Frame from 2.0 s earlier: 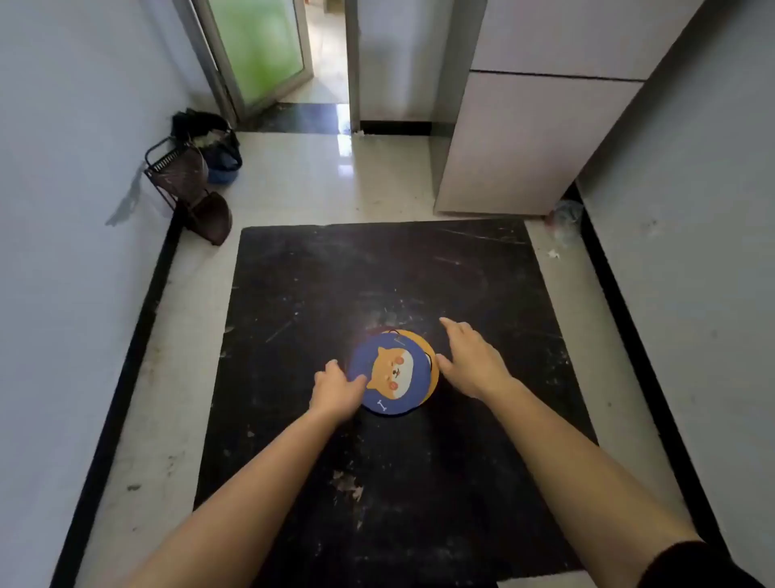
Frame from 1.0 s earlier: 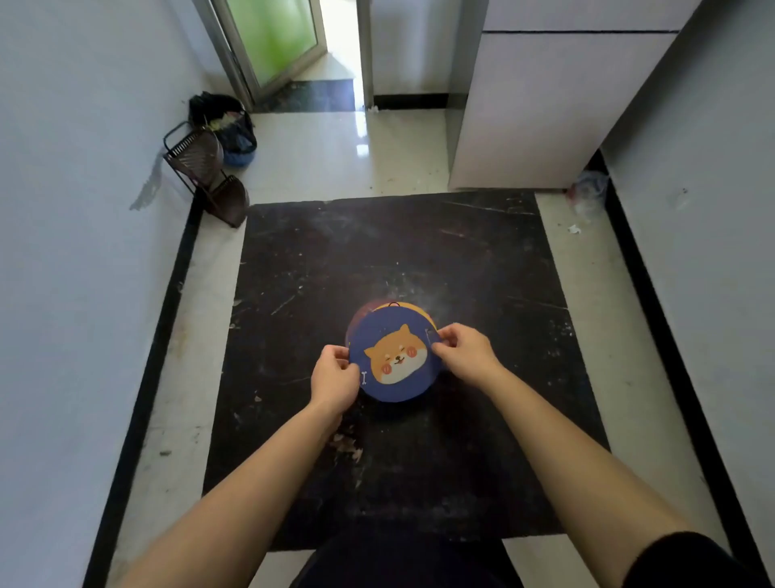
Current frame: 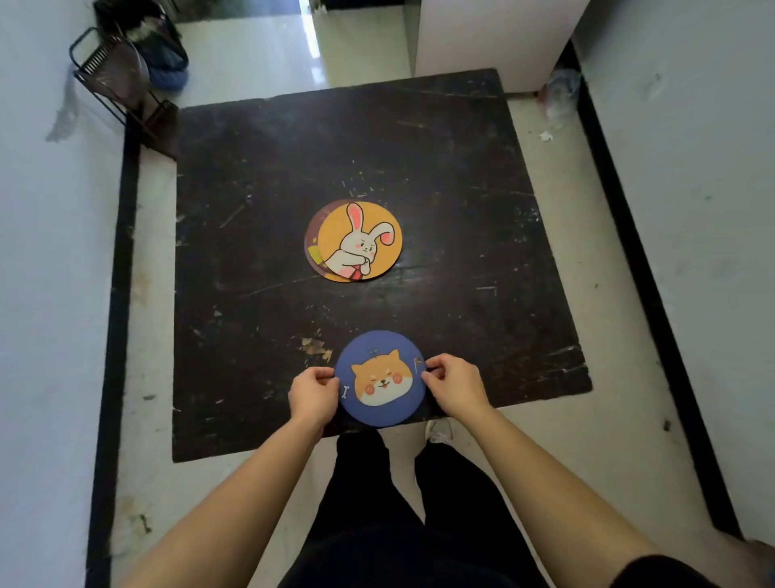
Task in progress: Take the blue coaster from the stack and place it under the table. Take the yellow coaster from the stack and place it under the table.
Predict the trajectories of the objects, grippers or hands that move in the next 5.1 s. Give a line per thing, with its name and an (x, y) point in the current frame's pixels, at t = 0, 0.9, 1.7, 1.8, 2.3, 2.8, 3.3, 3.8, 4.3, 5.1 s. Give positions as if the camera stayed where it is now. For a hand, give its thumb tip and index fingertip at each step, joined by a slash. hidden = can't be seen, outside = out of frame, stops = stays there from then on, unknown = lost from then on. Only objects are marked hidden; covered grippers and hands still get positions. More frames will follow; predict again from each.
yellow rabbit coaster: (360, 241) (360, 241) (360, 241) (360, 241) (360, 241) (360, 241) (360, 241) (360, 241) (385, 222) (481, 196)
left hand: (333, 380)/(332, 374) (384, 108)/(354, 51) outside/(725, 59) outside/(733, 42) (640, 37)/(588, 20) (483, 31)/(428, 34) (404, 174)/(372, 216) (345, 246)/(309, 252) (355, 243)/(330, 247) (484, 230)/(481, 236)
right hand: (423, 372)/(426, 365) (550, 133)/(590, 89) outside outside outside outside (386, 71)/(352, 58) (384, 207)/(365, 199) (389, 188)/(384, 191) (476, 162)/(441, 171)

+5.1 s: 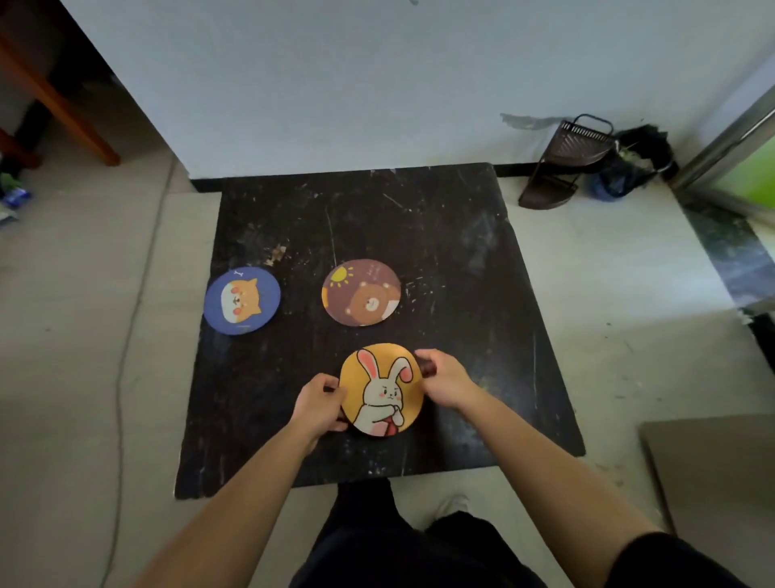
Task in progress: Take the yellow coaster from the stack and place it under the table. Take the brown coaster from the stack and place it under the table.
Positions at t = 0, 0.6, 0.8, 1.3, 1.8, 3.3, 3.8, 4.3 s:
yellow rabbit coaster: (381, 389) (378, 422) stops
left hand: (342, 386)/(341, 387) (332, 430)/(336, 437) (330, 434)/(333, 443) (331, 321)/(314, 307) (463, 70)/(427, 6) (547, 87)/(498, 73) (440, 125)/(395, 134) (406, 241)/(378, 267)
right hand: (417, 385)/(416, 355) (419, 413)/(409, 398) (415, 410)/(408, 398) (426, 313)/(438, 293) (612, 66)/outside (602, 45)/outside (447, 69)/(422, 25) (400, 175)/(369, 148)

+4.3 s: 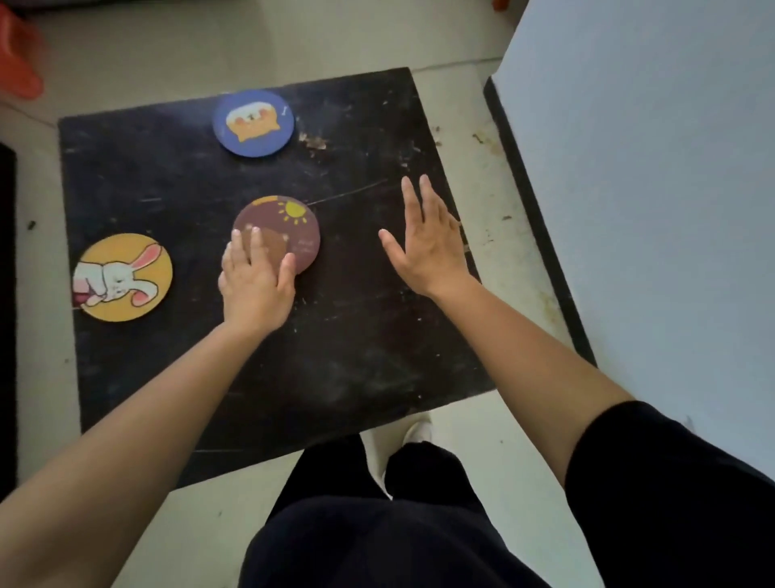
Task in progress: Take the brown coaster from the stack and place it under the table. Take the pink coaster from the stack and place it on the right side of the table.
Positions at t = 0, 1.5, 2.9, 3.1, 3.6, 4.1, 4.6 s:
brown bear and sun coaster: (279, 235) (300, 357) (309, 393) stops
left hand: (288, 255)/(252, 230) (266, 381)/(265, 390) (213, 161)/(165, 121) (283, 98)/(230, 48) (521, 173)/(462, 129) (460, 169)/(402, 156) (342, 108)/(280, 113)
right hand: (384, 230)/(411, 179) (339, 339)/(338, 332) (363, 160)/(385, 102) (427, 107)/(463, 28) (629, 135)/(665, 52) (527, 114)/(528, 47) (386, 26)/outside

